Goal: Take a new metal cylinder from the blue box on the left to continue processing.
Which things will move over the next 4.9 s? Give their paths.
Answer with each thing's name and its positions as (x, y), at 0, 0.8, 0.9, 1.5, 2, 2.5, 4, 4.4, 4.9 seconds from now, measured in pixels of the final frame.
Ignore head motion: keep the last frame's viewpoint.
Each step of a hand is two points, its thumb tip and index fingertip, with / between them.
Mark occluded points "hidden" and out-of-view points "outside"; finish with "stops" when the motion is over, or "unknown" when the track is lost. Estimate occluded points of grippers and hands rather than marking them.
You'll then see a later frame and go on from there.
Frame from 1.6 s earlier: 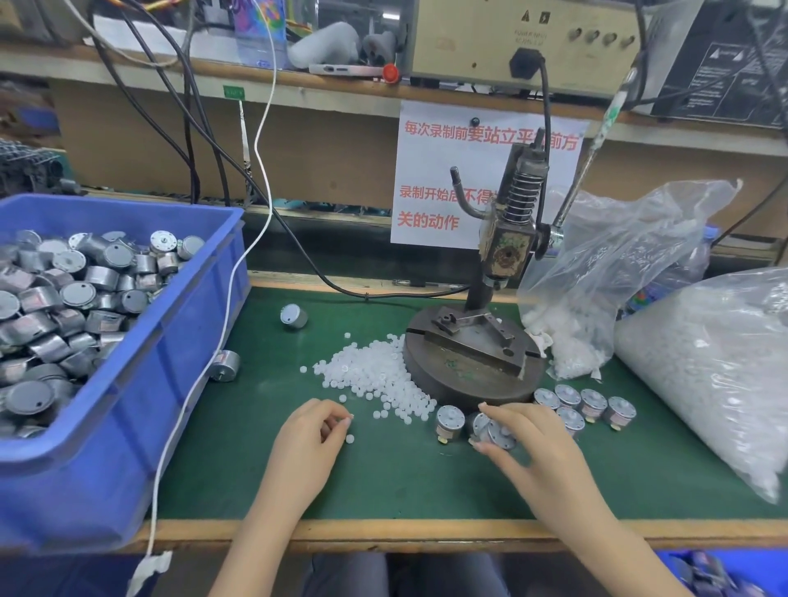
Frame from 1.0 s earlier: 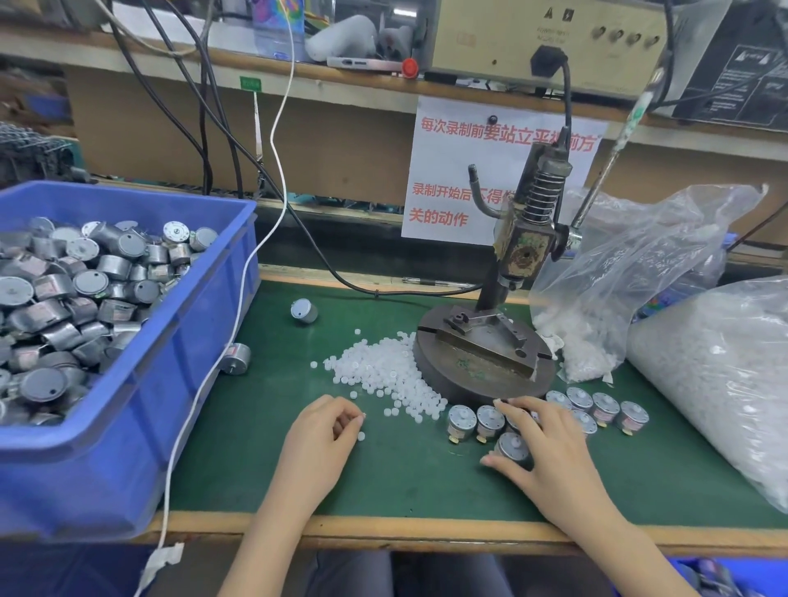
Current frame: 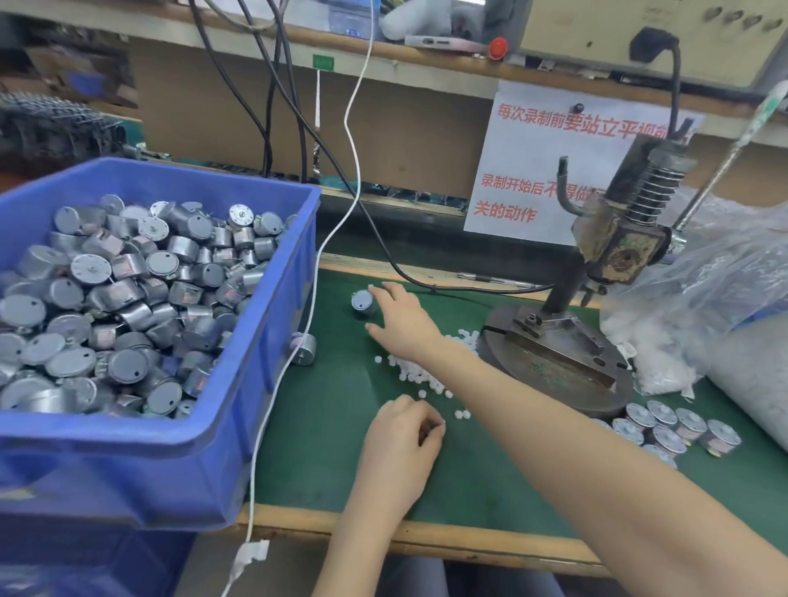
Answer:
silver metal cylinder: (363, 303) (407, 331) (430, 365) (446, 421) (444, 426) (444, 427) (478, 450) (505, 413) (582, 334)
left hand: (442, 414)/(443, 417) (436, 405)/(437, 414) (432, 403)/(437, 417) (421, 401)/(431, 412) (420, 400)/(430, 412) (419, 402)/(428, 414) (414, 405)/(428, 417) (417, 410)/(430, 421) (420, 411)/(433, 424)
right hand: (368, 321)/(372, 281) (403, 323)/(412, 294) (427, 356)/(426, 329) (451, 406)/(435, 374) (440, 413)/(426, 377) (439, 412)/(427, 373) (448, 445)/(463, 416) (478, 415)/(473, 379) (553, 333)/(582, 330)

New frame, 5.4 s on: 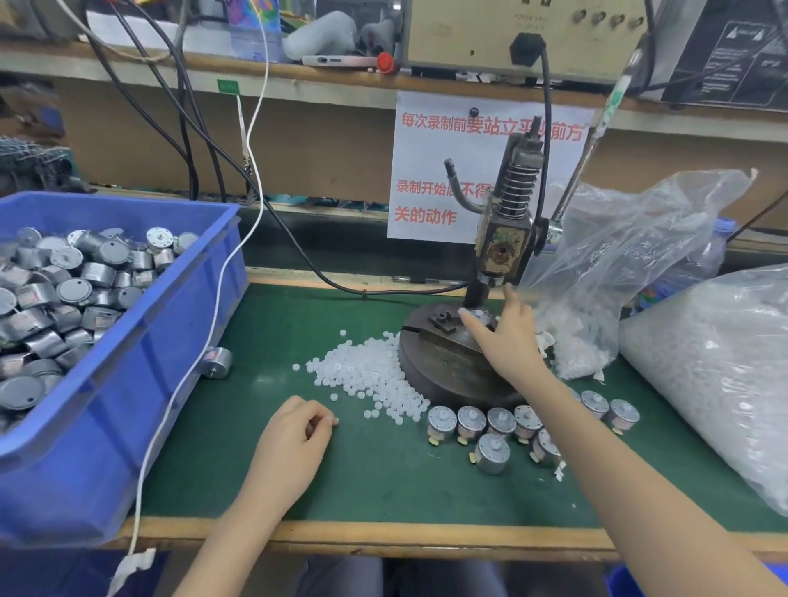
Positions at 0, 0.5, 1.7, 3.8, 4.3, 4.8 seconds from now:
silver metal cylinder: (480, 320) (480, 320) (476, 322) (457, 449) stops
silver metal cylinder: (215, 362) (215, 362) (215, 362) (218, 364) (215, 372) (355, 341)
left hand: (326, 414)/(337, 425) (353, 388)/(331, 415) (375, 403)/(368, 408) unknown
right hand: (462, 309)/(505, 282) (557, 201)/(583, 170) (469, 321)/(479, 303) (208, 373)/(225, 352) (201, 377)/(217, 361) (341, 336)/(346, 316)

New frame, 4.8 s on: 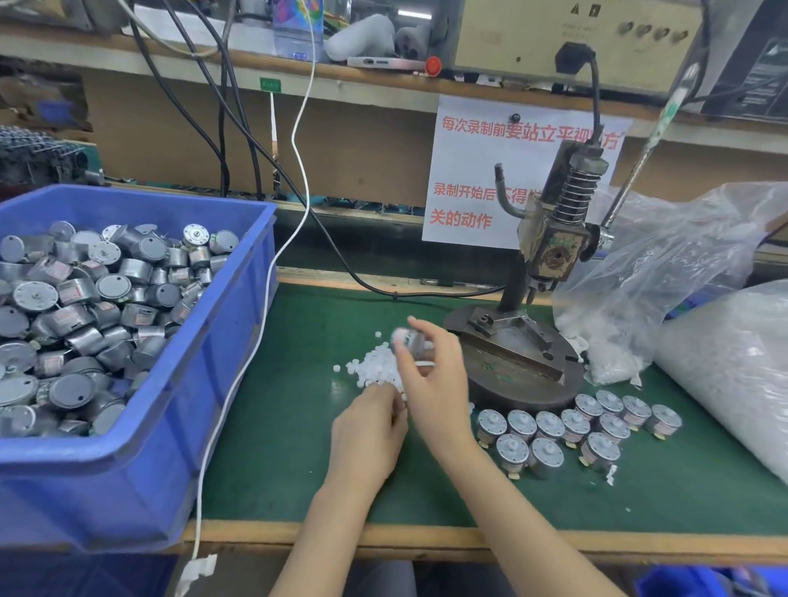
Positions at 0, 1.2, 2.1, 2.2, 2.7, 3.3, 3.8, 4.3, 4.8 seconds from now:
silver metal cylinder: (410, 343) (405, 404) (403, 404) (402, 404) (399, 400) (396, 396) (400, 393) (412, 388) (407, 394)
left hand: (395, 405)/(394, 397) (383, 391)/(392, 396) (379, 391)/(391, 397) (378, 392)/(391, 397) (373, 392)/(385, 395) (362, 391)/(382, 387) (374, 397)/(389, 392) (414, 401)/(412, 382) (383, 411)/(408, 368)
right hand: (395, 338)/(403, 318) (404, 394)/(400, 360) (401, 397)/(399, 357) (400, 397)/(397, 359) (394, 409)/(384, 364) (393, 412)/(383, 364) (393, 394)/(387, 366) (396, 393)/(397, 369) (395, 404)/(395, 368)

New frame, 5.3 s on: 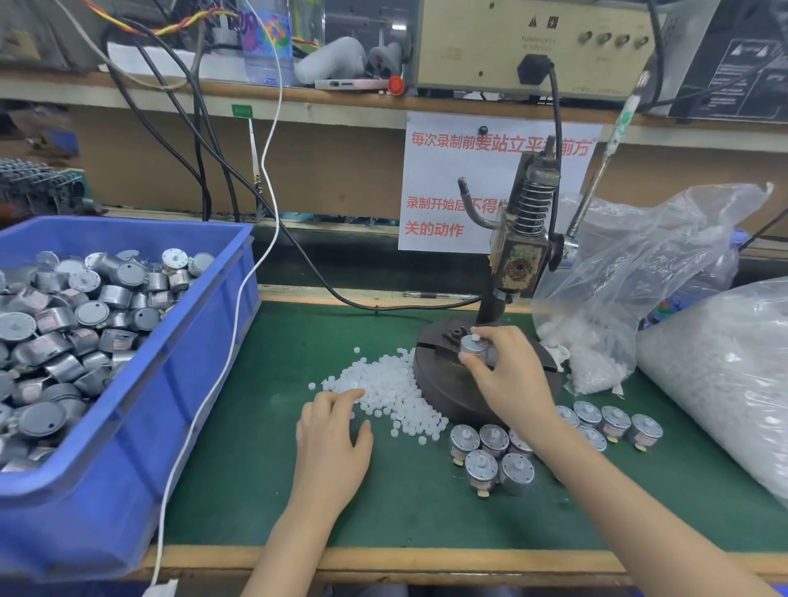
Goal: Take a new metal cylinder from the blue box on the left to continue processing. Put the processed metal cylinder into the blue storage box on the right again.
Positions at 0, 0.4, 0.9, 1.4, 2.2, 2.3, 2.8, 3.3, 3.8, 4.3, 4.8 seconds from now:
silver metal cylinder: (474, 347) (493, 341) (493, 339) (493, 339) (493, 339) (494, 341) (510, 369) (642, 449) (626, 442) hidden hidden
silver metal cylinder: (614, 422) (614, 422) (614, 422) (614, 422) (614, 422) (614, 422) (614, 422) (614, 422) (613, 421) (616, 429) (702, 444)
left hand: (362, 419)/(361, 386) (352, 412)/(352, 387) (347, 412)/(354, 400) (357, 415)/(357, 409) (352, 417)/(356, 412) (354, 416)/(358, 410) (354, 423)/(361, 417) (382, 426)/(399, 415) (423, 424)/(439, 416) (424, 427)/(437, 421) (426, 429)/(430, 428)
right hand: (461, 350)/(470, 325) (480, 345)/(494, 329) (488, 325)/(514, 299) (581, 182)/(599, 171) (527, 324)/(526, 306) (493, 338)/(499, 324) (491, 361)/(505, 344) (617, 450)/(629, 432) (595, 440)/(599, 399) (595, 433)/(605, 415) (667, 433)/(682, 418)

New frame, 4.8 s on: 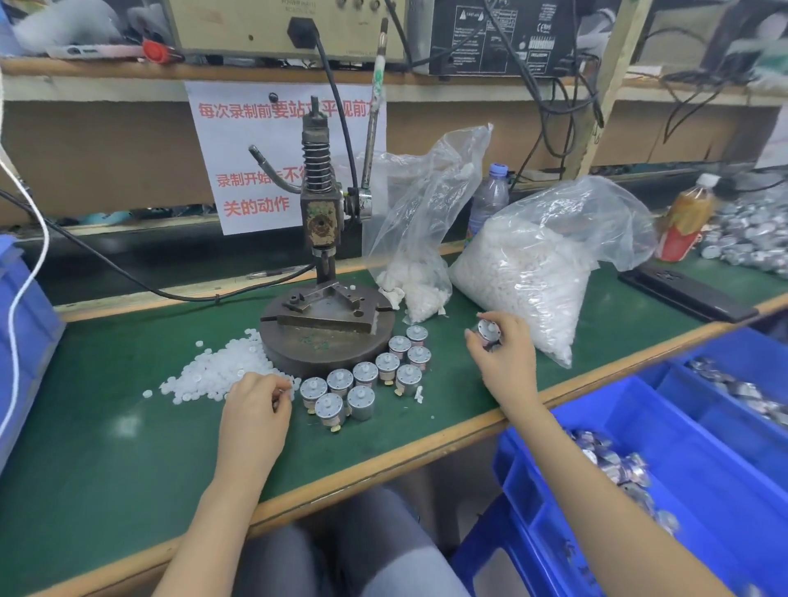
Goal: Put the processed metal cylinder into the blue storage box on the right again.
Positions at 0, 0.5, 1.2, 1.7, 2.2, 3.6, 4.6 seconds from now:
silver metal cylinder: (488, 331) (591, 427) (572, 444) hidden hidden hidden hidden
silver metal cylinder: (408, 379) (408, 379) (408, 379) (408, 379) (408, 379) (411, 362) hidden
silver metal cylinder: (387, 367) (387, 367) (387, 367) (387, 367) (387, 367) (393, 352) (396, 371)
right hand: (469, 332)/(477, 317) (569, 417)/(581, 412) (568, 440)/(569, 441) (458, 379)/(457, 358) (380, 373)/(395, 325) (380, 355)/(397, 350) (391, 340)/(410, 330)

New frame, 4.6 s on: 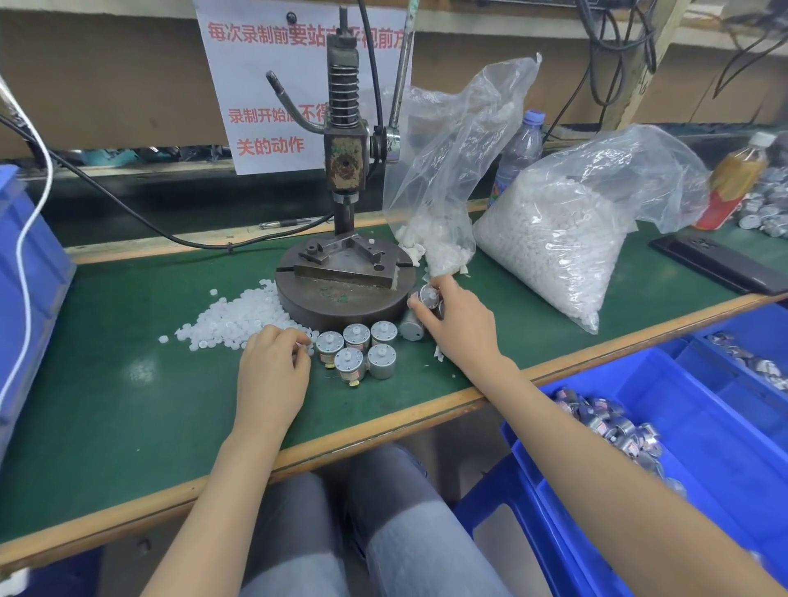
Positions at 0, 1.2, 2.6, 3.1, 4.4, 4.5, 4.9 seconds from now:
right hand: (412, 296)/(431, 287) (563, 303)/(570, 313) (569, 398)/(583, 382) (422, 304)/(430, 276) (350, 371)/(356, 323) (346, 379)/(357, 324) (351, 372)/(368, 334)

